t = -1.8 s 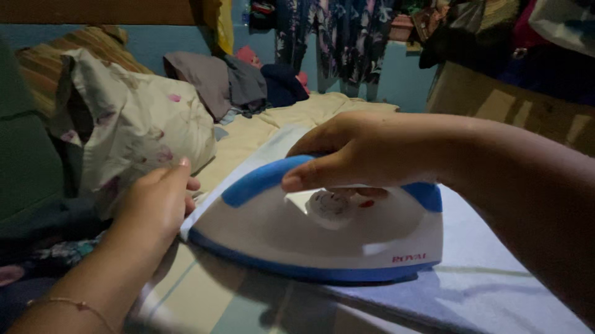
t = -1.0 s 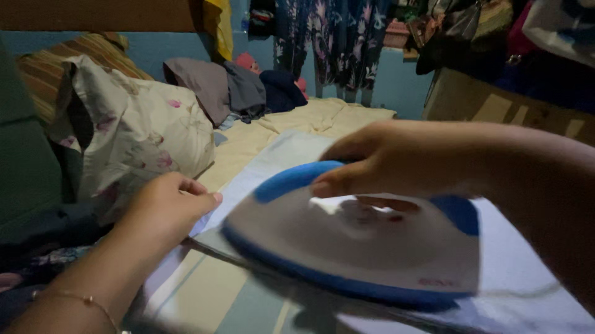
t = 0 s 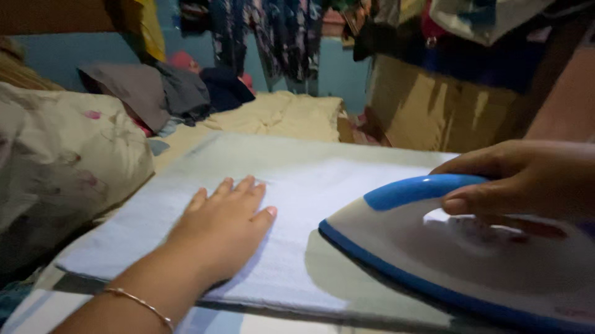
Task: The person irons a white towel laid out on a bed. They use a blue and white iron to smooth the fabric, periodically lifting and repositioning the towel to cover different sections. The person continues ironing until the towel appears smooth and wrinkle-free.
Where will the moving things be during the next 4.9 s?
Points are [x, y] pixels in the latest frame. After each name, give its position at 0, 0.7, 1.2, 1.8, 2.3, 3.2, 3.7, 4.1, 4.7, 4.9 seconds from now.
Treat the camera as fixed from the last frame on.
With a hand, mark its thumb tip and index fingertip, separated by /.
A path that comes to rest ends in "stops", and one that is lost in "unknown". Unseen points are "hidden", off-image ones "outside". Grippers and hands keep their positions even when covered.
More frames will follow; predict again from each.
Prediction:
blue and white iron: [470, 252] [521, 243] [529, 212] [445, 202] [519, 199] [369, 194] [323, 177] [304, 195] [297, 196] [298, 186]
white towel: [307, 218] [307, 218] [307, 218] [307, 218] [307, 218] [307, 218] [314, 255] [310, 265] [306, 265] [303, 261]
left hand: [269, 214]/[260, 187] [302, 200]/[285, 182] [308, 201]/[291, 175] [312, 205]/[295, 179] [311, 204]/[291, 176] [226, 195]/[228, 188] [203, 194]/[210, 189] [170, 189]/[181, 178] [170, 187]/[175, 191] [173, 183]/[178, 192]
right hand: [442, 199]/[448, 194] [483, 191]/[502, 204] [487, 163]/[523, 180] [426, 161]/[423, 155] [494, 159]/[500, 157] [337, 168]/[338, 154] [293, 149]/[298, 131] [279, 172]/[273, 145] [261, 175]/[266, 148] [262, 162]/[283, 151]

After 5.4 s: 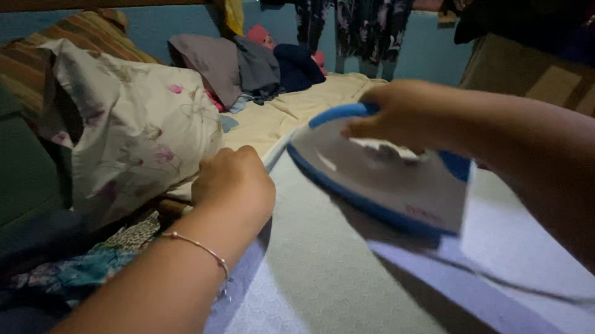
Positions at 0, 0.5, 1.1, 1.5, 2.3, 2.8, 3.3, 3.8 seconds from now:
blue and white iron: [384, 174] [385, 200] [378, 201] [376, 171] [376, 157] [377, 200] [425, 176] [518, 221]
white towel: [381, 255] [375, 272] [378, 274] [378, 262] [377, 248] [376, 269] [373, 240] [452, 239]
left hand: [251, 175]/[247, 172] [236, 169]/[226, 165] [234, 175]/[224, 178] [230, 178]/[226, 176] [226, 192]/[235, 184] [234, 171]/[234, 174] [235, 173]/[228, 177] [234, 154]/[243, 146]
right hand: [337, 135]/[357, 127] [338, 154]/[354, 156] [331, 159]/[338, 152] [335, 133]/[355, 130] [335, 122]/[354, 120] [340, 167]/[344, 151] [383, 136]/[401, 133] [490, 181]/[509, 176]

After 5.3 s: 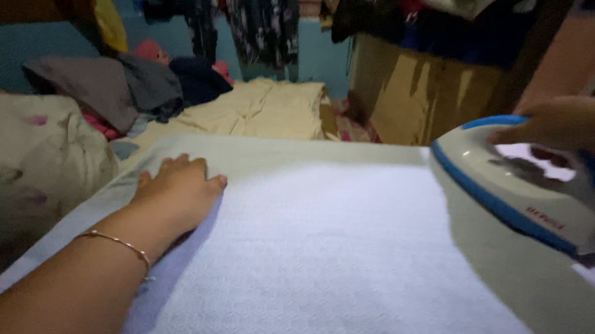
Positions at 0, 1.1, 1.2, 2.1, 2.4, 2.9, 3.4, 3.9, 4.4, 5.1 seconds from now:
blue and white iron: [516, 183] [531, 188] [531, 182] [562, 224] [552, 244] [491, 245] [386, 206] [345, 197] [280, 221] [255, 180]
left hand: [224, 179]/[202, 169] [316, 193]/[291, 167] [316, 194]/[291, 167] [308, 186]/[292, 164] [306, 187]/[290, 164] [225, 211]/[217, 182] [191, 223]/[192, 192] [170, 213]/[171, 187] [46, 160]/[89, 150] [70, 165]/[100, 162]
right hand: [488, 141]/[509, 149] [488, 145]/[519, 152] [484, 140]/[512, 142] [511, 180]/[540, 173] [519, 202]/[526, 192] [462, 200]/[473, 196] [324, 164]/[343, 161] [291, 165]/[322, 158] [215, 200]/[249, 183] [192, 159]/[231, 137]

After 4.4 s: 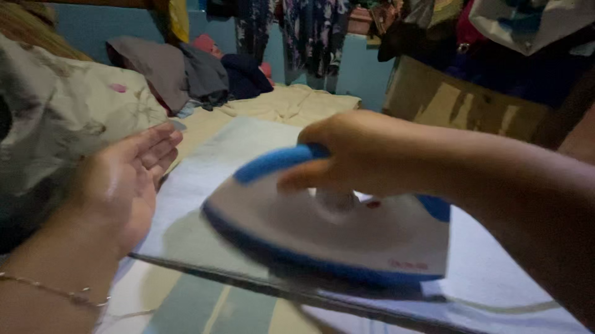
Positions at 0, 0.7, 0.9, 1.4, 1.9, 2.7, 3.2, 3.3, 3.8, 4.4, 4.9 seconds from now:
blue and white iron: [335, 221] [311, 181] [320, 172] [460, 220] [412, 200] [532, 212] [527, 213] [533, 213] [367, 191] [522, 203] [423, 195]
left hand: [146, 130]/[174, 128] [157, 138]/[178, 139] [184, 140]/[200, 141] [231, 190]/[214, 168] [247, 179]/[241, 166] [256, 181]/[244, 159] [257, 182]/[245, 160] [256, 183]/[242, 160] [259, 188]/[245, 171] [258, 186]/[246, 164] [238, 167]/[232, 160]
right hand: [284, 190]/[309, 182] [263, 151]/[295, 139] [278, 142]/[311, 138] [413, 172]/[434, 175] [380, 153]/[397, 164] [510, 166]/[519, 166] [496, 176]/[514, 168] [505, 175]/[525, 177] [351, 147]/[355, 136] [517, 190]/[509, 170] [404, 156]/[413, 147]

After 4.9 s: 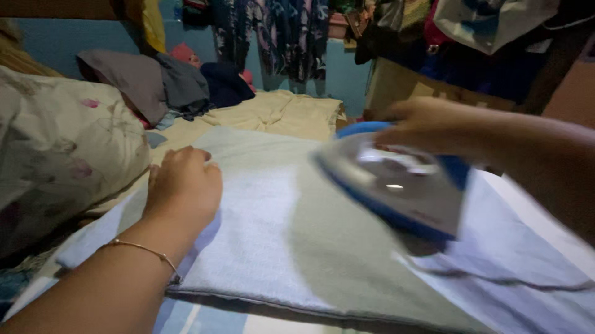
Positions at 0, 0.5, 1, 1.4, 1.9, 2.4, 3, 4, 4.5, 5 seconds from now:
blue and white iron: [395, 181] [324, 154] [290, 154] [293, 172] [307, 151] [375, 185] [474, 189] [324, 203] [438, 225] [346, 218]
white towel: [325, 223] [325, 223] [325, 223] [325, 223] [325, 223] [325, 223] [325, 223] [305, 270] [299, 214] [236, 170]
left hand: [212, 167]/[207, 161] [230, 189]/[215, 175] [212, 196]/[211, 181] [194, 188]/[197, 176] [211, 200]/[203, 190] [200, 183]/[195, 176] [153, 178]/[159, 172] [155, 181]/[150, 176] [153, 180]/[140, 176] [156, 178]/[140, 185]
right hand: [373, 145]/[384, 135] [300, 127]/[323, 132] [256, 126]/[288, 129] [249, 145]/[267, 137] [273, 129]/[306, 131] [333, 156]/[353, 148] [446, 132]/[459, 152] [276, 165]/[288, 166] [404, 178]/[416, 186] [296, 177]/[314, 184]

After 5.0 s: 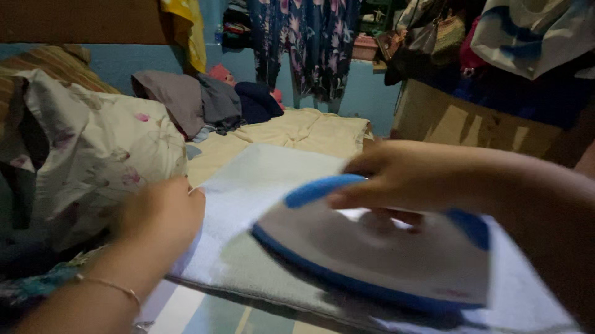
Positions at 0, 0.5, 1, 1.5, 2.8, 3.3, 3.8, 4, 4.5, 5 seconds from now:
blue and white iron: [381, 246] [328, 257] [364, 262] [502, 250] [550, 274] [534, 222] [488, 210] [424, 199] [402, 209] [425, 201]
white towel: [270, 190] [345, 248] stops
left hand: [197, 194]/[181, 199] [200, 199]/[189, 206] [206, 200]/[190, 207] [179, 199]/[159, 200] [315, 210]/[290, 186] [339, 215]/[313, 185] [340, 204]/[318, 184] [316, 194]/[303, 180] [271, 205]/[259, 197] [270, 209]/[259, 196]
right hand: [333, 203]/[348, 209] [278, 215]/[286, 197] [306, 218]/[330, 213] [463, 196]/[480, 200] [515, 220]/[545, 225] [493, 182]/[528, 192] [458, 179]/[469, 178] [407, 162]/[414, 155] [382, 166]/[389, 163] [398, 164]/[413, 158]

